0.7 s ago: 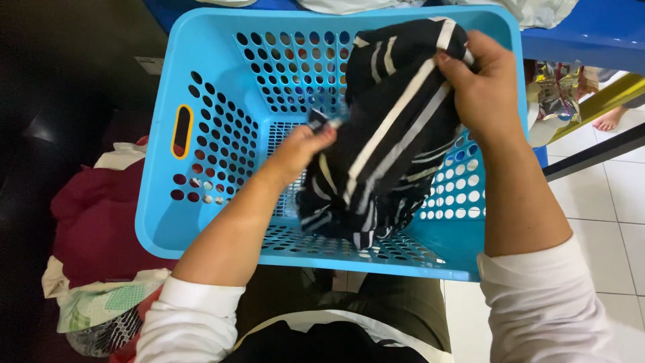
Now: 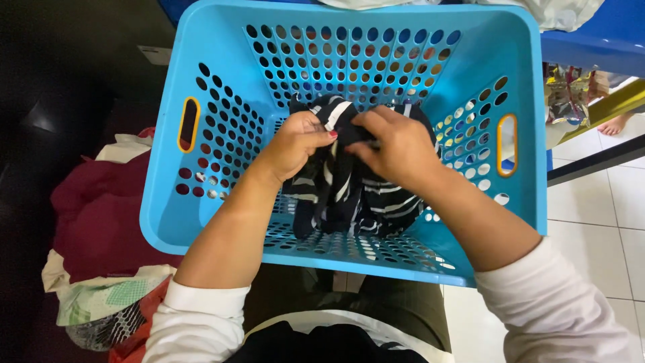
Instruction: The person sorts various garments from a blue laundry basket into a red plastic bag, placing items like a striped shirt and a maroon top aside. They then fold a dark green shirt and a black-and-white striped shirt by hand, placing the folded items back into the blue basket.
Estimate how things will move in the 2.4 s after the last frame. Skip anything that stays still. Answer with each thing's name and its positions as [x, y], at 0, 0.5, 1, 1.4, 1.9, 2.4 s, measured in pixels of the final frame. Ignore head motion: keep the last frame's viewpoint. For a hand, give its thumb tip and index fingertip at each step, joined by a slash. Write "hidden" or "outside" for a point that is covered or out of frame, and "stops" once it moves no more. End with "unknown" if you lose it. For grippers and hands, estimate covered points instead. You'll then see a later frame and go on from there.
black-and-white striped shirt: [361, 171] [356, 173] [354, 155] [357, 171] [365, 164] [352, 181]
left hand: [344, 134]/[345, 125] [354, 159]/[354, 133] [317, 114]/[324, 88] [335, 159]/[338, 152] [322, 136]/[325, 119] [326, 122]/[334, 115]
right hand: [351, 156]/[354, 121] [377, 136]/[367, 135] [371, 151]/[365, 145] [383, 141]/[371, 135] [443, 107]/[421, 101] [370, 154]/[364, 83]

